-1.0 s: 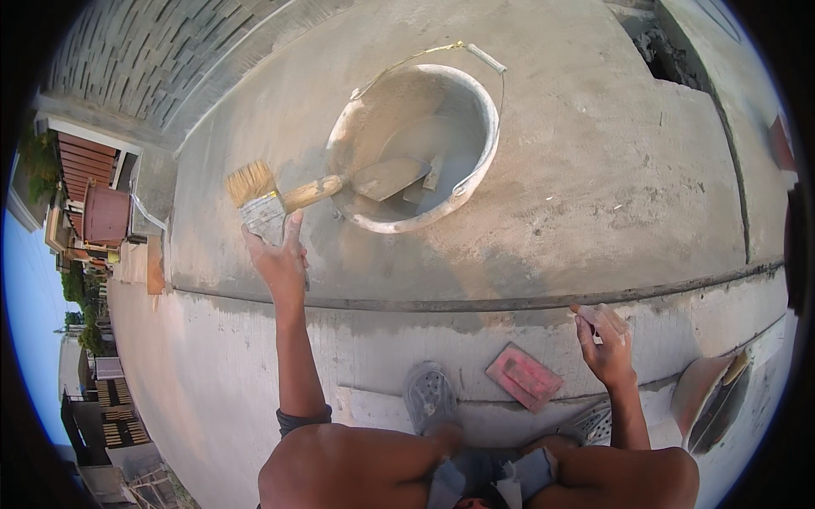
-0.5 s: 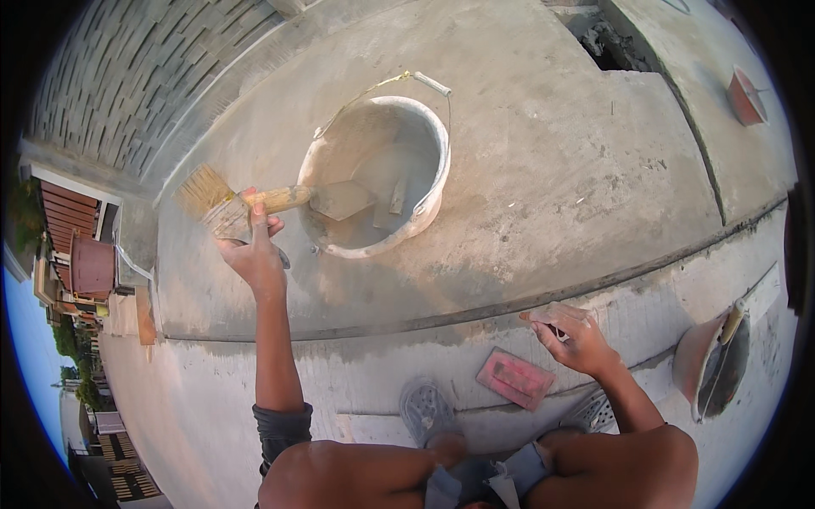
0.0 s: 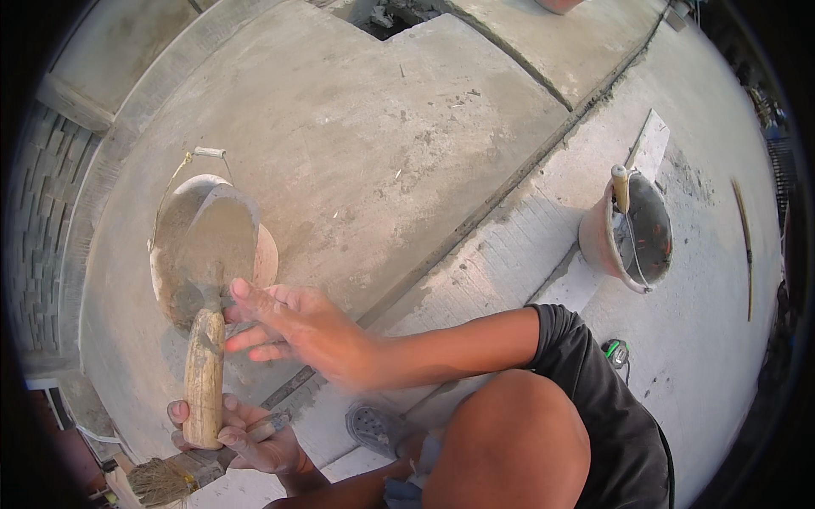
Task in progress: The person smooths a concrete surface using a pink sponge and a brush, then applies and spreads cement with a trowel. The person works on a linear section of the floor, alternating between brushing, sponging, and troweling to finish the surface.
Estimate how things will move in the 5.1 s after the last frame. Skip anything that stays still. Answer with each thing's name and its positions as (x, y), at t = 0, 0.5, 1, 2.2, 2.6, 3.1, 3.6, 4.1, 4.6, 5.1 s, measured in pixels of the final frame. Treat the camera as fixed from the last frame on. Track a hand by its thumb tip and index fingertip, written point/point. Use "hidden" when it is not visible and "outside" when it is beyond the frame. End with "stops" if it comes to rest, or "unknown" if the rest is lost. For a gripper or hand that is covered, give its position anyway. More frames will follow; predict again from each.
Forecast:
steel trowel with wooden handle: (213, 305) (490, 232) (559, 229) (553, 267) (556, 214) (557, 246) (554, 217) (560, 223) (554, 233) (558, 215)
wide paintbrush: (197, 468) (341, 385) (350, 403) stops
left hand: (210, 428)/(169, 410) (375, 388)/(359, 377) (369, 405)/(360, 406) stops
right hand: (238, 284)/(237, 312) (495, 249)/(489, 258) (565, 235)/(564, 247) (561, 267)/(558, 282) (561, 214)/(558, 229) (563, 245)/(561, 262) (560, 218)/(559, 234) (564, 226)/(563, 243) (559, 235)/(560, 252) (563, 217)/(561, 234)

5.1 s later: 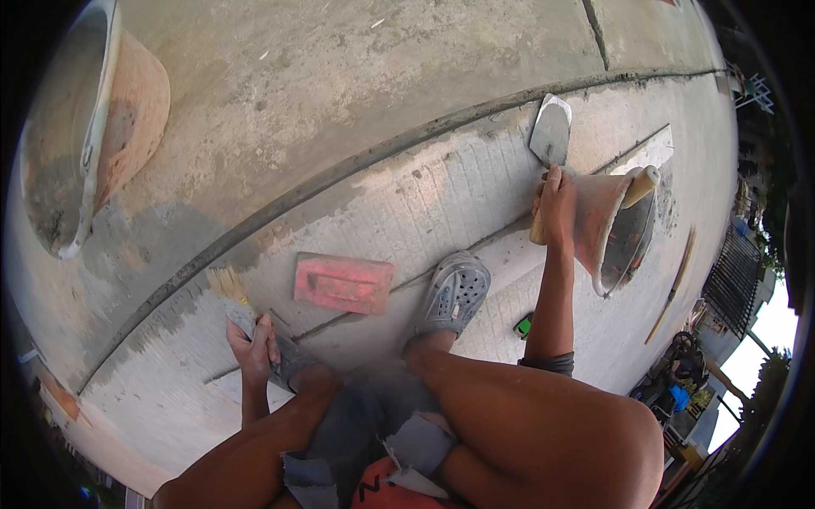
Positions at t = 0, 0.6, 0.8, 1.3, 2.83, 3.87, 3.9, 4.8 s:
steel trowel with wooden handle: (548, 162) (520, 210) (533, 194) (527, 187) (536, 170) (522, 214) (527, 211) (533, 186)
right hand: (554, 167)/(541, 182) (530, 214)/(523, 233) (539, 200)/(530, 218) (532, 195)/(527, 211) (542, 179)/(536, 191) (528, 223)/(523, 240) (530, 218)/(525, 235) (538, 196)/(531, 214)

